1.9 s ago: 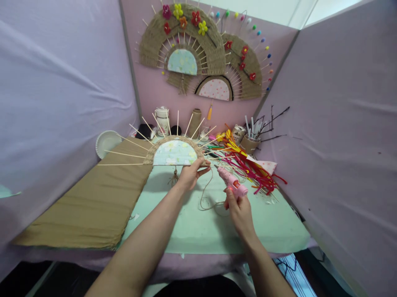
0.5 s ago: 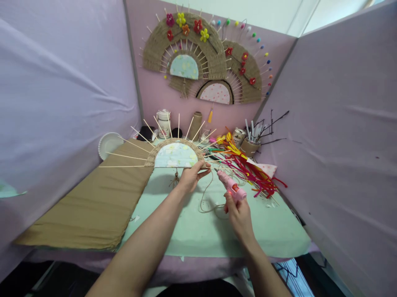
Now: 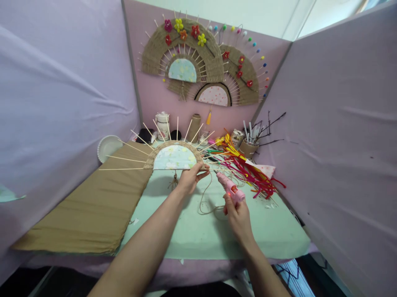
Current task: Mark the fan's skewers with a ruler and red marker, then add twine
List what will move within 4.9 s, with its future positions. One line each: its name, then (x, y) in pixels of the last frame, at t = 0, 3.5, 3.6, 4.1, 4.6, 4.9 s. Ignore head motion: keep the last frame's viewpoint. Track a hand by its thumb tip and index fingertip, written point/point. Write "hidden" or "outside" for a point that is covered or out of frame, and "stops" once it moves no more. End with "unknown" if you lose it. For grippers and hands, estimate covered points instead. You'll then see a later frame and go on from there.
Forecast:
pink hot glue gun: (231, 188) (249, 193) (258, 196) (276, 210) (282, 218) (282, 218)
left hand: (203, 162)/(203, 155) (200, 160)/(202, 152) (201, 160)/(202, 153) (209, 164)/(209, 156) stops
right hand: (225, 193)/(225, 200) (239, 195)/(240, 199) (250, 199)/(254, 204) (263, 207)/(271, 201) (217, 176)/(215, 176) (221, 176)/(219, 174)

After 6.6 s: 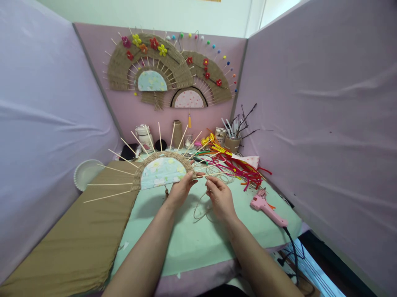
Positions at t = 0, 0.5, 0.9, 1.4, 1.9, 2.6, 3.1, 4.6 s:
length of jute twine: (201, 204) (206, 205) (208, 206) (208, 206) (209, 206) (210, 206) (210, 206) (213, 205)
left hand: (193, 171)/(195, 162) (194, 171)/(195, 162) (194, 171)/(195, 162) (195, 173)/(197, 163) (197, 173)/(204, 173) (196, 173)/(199, 166) (197, 174)/(203, 168) unknown
right hand: (207, 181)/(206, 177) (211, 179)/(208, 179) (211, 178)/(208, 179) (212, 179)/(209, 180) (212, 180)/(209, 180) (212, 181)/(209, 180) (213, 180)/(210, 181) (213, 178)/(214, 179)

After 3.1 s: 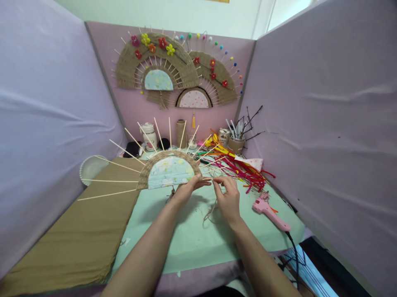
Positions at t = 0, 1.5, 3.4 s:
length of jute twine: (212, 206) (215, 206) (221, 205)

